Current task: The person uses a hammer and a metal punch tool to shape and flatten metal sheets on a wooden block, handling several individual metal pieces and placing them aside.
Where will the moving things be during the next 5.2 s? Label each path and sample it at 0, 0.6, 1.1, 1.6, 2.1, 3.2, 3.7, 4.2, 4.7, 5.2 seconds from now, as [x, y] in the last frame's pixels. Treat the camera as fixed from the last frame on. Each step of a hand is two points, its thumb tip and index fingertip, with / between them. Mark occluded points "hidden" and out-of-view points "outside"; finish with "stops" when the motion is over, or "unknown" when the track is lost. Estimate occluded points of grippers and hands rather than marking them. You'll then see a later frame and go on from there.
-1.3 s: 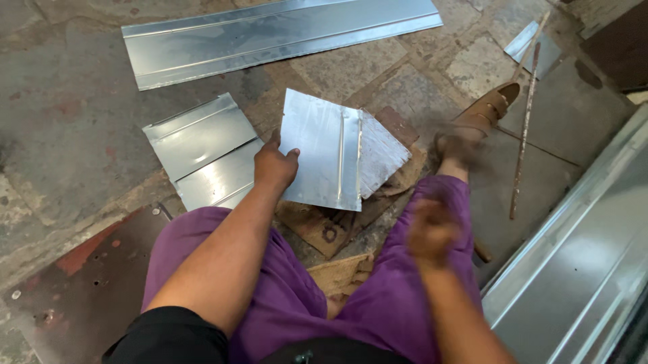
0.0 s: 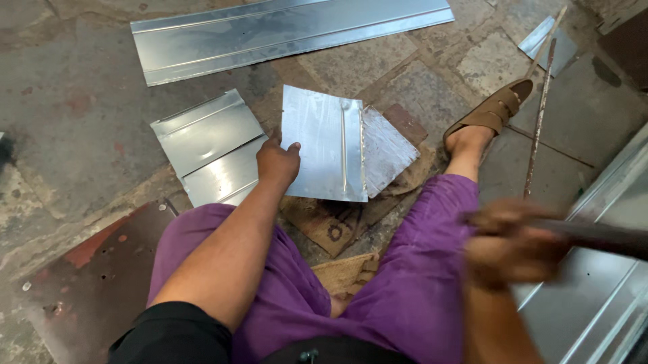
ball-peen hammer: [577, 234] [600, 219] [489, 146] [389, 200] [508, 225] [560, 194] [394, 137] [396, 167] [400, 257] [400, 258]
square ribbed metal sheet: [324, 144] [320, 141] [320, 140] [319, 140] [319, 140] [320, 158] [319, 159] [318, 159] [352, 98] [342, 168]
left hand: [297, 144]/[276, 125] [293, 143]/[279, 127] [290, 141]/[280, 126] [290, 142]/[274, 128] [289, 140]/[277, 140] [300, 147]/[275, 145] [302, 148]/[277, 140] [297, 147]/[279, 144] [317, 136]/[320, 129] [296, 156]/[294, 135]
right hand: [507, 216]/[501, 202] [604, 230]/[574, 214] [471, 201]/[471, 206] [398, 223]/[405, 204] [452, 236]/[464, 215] [578, 191]/[563, 184] [388, 134]/[396, 126] [389, 171]/[393, 172] [391, 239]/[396, 251] [394, 235]/[396, 244]

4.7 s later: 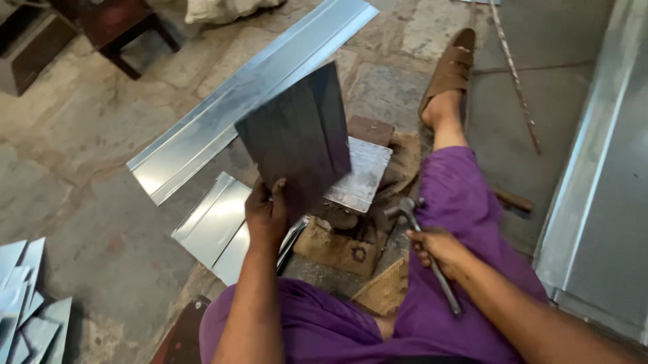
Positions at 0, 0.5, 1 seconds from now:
ball-peen hammer: [425, 248] [428, 248] [436, 215]
square ribbed metal sheet: [296, 140] [332, 193] [327, 199]
left hand: [282, 186]/[283, 178] [287, 203]/[277, 186] [307, 199]/[274, 193]
right hand: [408, 235]/[418, 244] [412, 229]/[418, 236] [421, 208]/[425, 206]

